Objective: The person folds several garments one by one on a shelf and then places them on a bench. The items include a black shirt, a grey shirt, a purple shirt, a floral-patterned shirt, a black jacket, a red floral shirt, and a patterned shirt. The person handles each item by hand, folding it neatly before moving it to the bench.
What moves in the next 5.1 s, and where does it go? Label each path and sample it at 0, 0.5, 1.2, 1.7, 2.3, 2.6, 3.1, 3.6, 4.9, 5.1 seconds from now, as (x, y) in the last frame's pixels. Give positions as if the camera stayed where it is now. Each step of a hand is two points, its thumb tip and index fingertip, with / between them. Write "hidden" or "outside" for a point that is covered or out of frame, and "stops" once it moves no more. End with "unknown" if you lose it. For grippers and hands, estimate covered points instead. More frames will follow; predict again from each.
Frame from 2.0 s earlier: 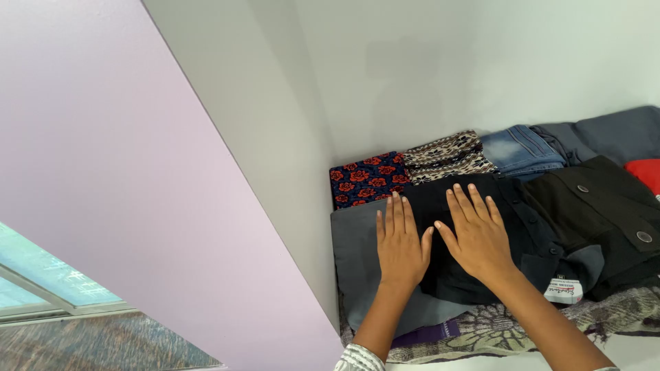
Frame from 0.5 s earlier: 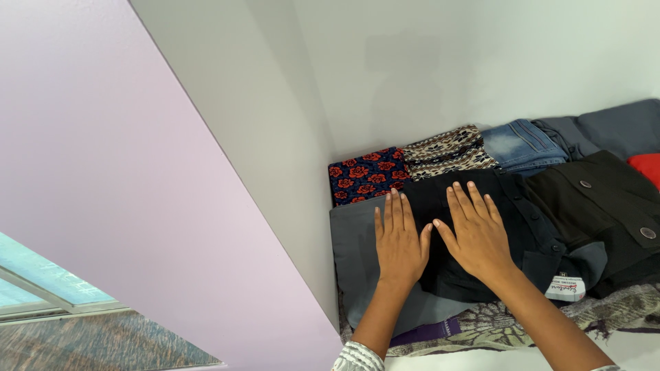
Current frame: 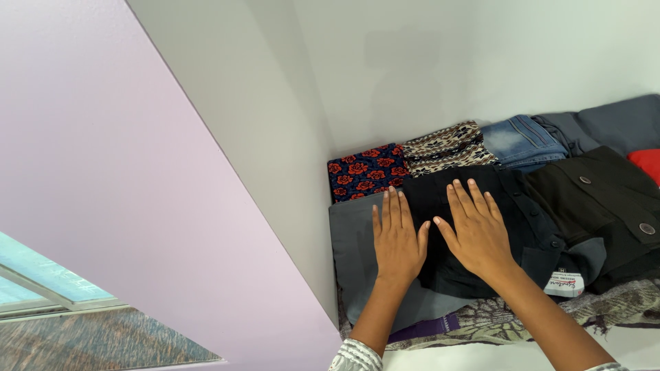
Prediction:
black folded garment: (491, 232) (491, 232) (491, 232) (491, 232) (475, 222) (474, 222) (477, 222) (481, 215) (471, 258) (464, 278)
left hand: (426, 221)/(398, 193) (427, 223)/(399, 194) (435, 238)/(407, 215) (446, 232)/(419, 205) (451, 217)/(428, 179) (455, 217)/(434, 184) (448, 214)/(436, 183) (451, 208)/(452, 180) (439, 260)/(434, 226) (429, 275)/(426, 237)
right hand: (437, 220)/(453, 187) (439, 222)/(455, 189) (443, 237)/(455, 210) (455, 227)/(460, 214) (471, 219)/(465, 205) (484, 206)/(490, 184) (489, 200)/(524, 178) (495, 193)/(503, 171) (493, 230)/(489, 199) (488, 248)/(482, 218)

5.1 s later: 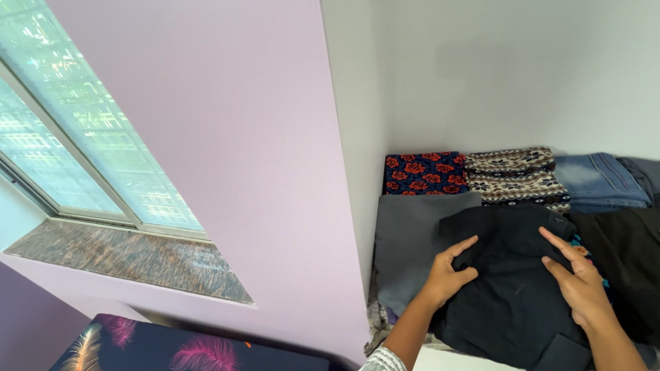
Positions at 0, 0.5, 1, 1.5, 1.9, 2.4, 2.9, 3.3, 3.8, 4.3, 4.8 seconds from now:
black folded garment: (511, 282) (468, 321) (433, 355) outside outside outside outside outside outside outside outside
left hand: (475, 273)/(478, 238) (427, 312)/(424, 268) (385, 357)/(379, 305) outside/(333, 359) outside outside outside outside outside outside outside
right hand: (540, 260)/(540, 230) (496, 297)/(496, 266) (453, 329)/(452, 296) (411, 362)/(404, 327) outside/(347, 346) outside/(257, 354) (250, 369)/(239, 350) (238, 370)/(221, 357) outside/(208, 353) outside/(222, 345) outside/(230, 367)

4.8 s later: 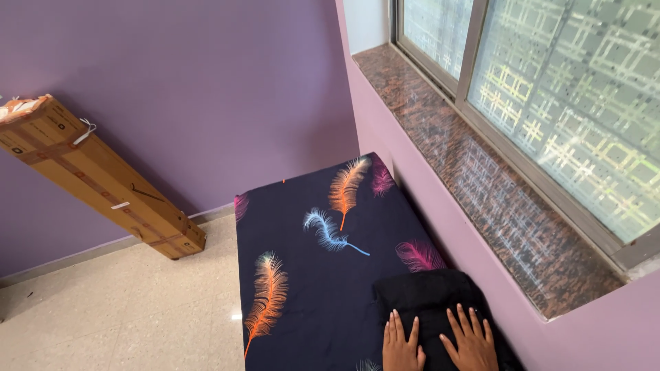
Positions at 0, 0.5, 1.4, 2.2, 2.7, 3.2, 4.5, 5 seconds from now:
left hand: (422, 345)/(415, 314) (446, 370)/(425, 337) outside outside outside outside outside outside
right hand: (440, 335)/(447, 304) (450, 355)/(459, 324) outside outside outside outside outside outside

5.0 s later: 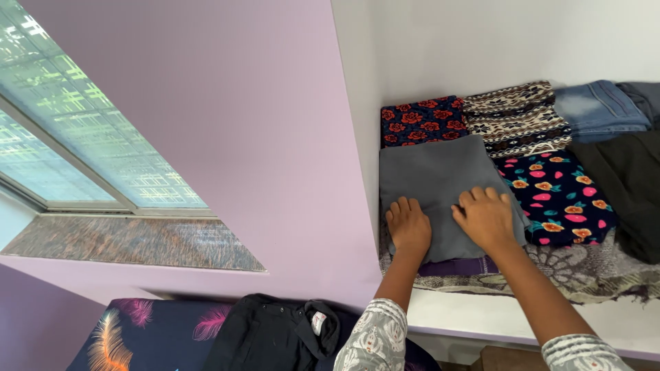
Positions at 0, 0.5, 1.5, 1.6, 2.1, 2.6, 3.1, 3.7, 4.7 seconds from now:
left hand: (420, 215)/(414, 213) (417, 201)/(391, 185) (419, 187)/(389, 172) (424, 194)/(402, 166) (431, 200)/(431, 179) (430, 195)/(435, 173) (422, 195)/(426, 176) (411, 196)/(408, 173) (411, 187)/(392, 171)
right hand: (457, 208)/(466, 206) (473, 185)/(491, 162) (463, 179)/(491, 157) (464, 180)/(491, 157) (463, 183)/(491, 155) (467, 178)/(508, 143) (457, 180)/(497, 145) (451, 178)/(467, 167) (456, 168)/(471, 155)

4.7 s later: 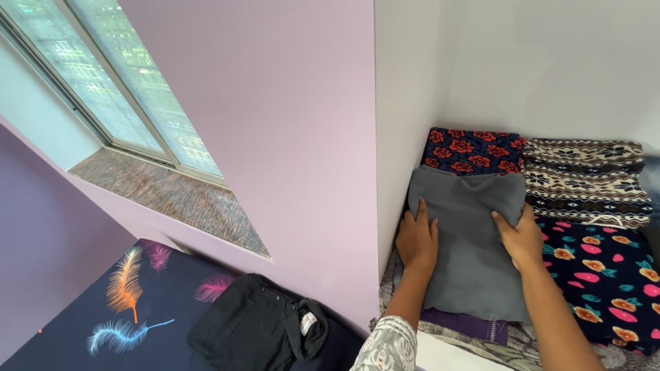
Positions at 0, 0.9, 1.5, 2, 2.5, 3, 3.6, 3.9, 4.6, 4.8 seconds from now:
grey folded garment: (468, 243) (480, 247) (472, 275) (463, 309) (454, 354) outside (337, 368) (301, 365) (273, 339) (268, 338)
left hand: (436, 220)/(420, 197) (438, 231)/(421, 197) (429, 259)/(412, 222) (407, 300)/(393, 257) (387, 354)/(372, 304) outside/(318, 336) outside/(230, 358) outside/(193, 364) (214, 364)/(179, 348) (215, 361)/(182, 348)
right hand: (494, 212)/(516, 202) (525, 219)/(514, 202) (509, 248)/(520, 226) (494, 290)/(506, 266) (484, 348)/(500, 319) outside/(438, 339) (328, 355)/(334, 323) (287, 347)/(293, 316) (256, 309)/(255, 286) (251, 305)/(249, 284)

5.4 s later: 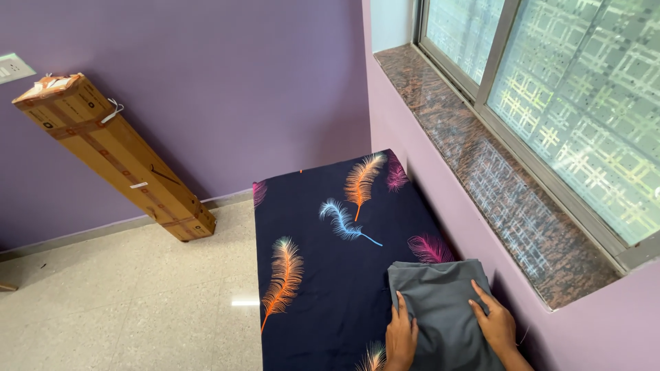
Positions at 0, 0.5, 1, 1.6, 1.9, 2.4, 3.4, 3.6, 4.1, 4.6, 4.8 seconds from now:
left hand: (413, 320)/(394, 292) (413, 317)/(392, 287) (423, 311)/(414, 282) (432, 319)/(412, 296) (433, 331)/(410, 305) (442, 363)/(420, 327) outside/(442, 349) outside/(450, 354) outside outside outside
right hand: (469, 302)/(473, 281) (465, 296)/(467, 271) (443, 301)/(441, 274) (443, 315)/(447, 291) (446, 323)/(453, 300) (455, 348)/(467, 322) outside outside outside outside outside

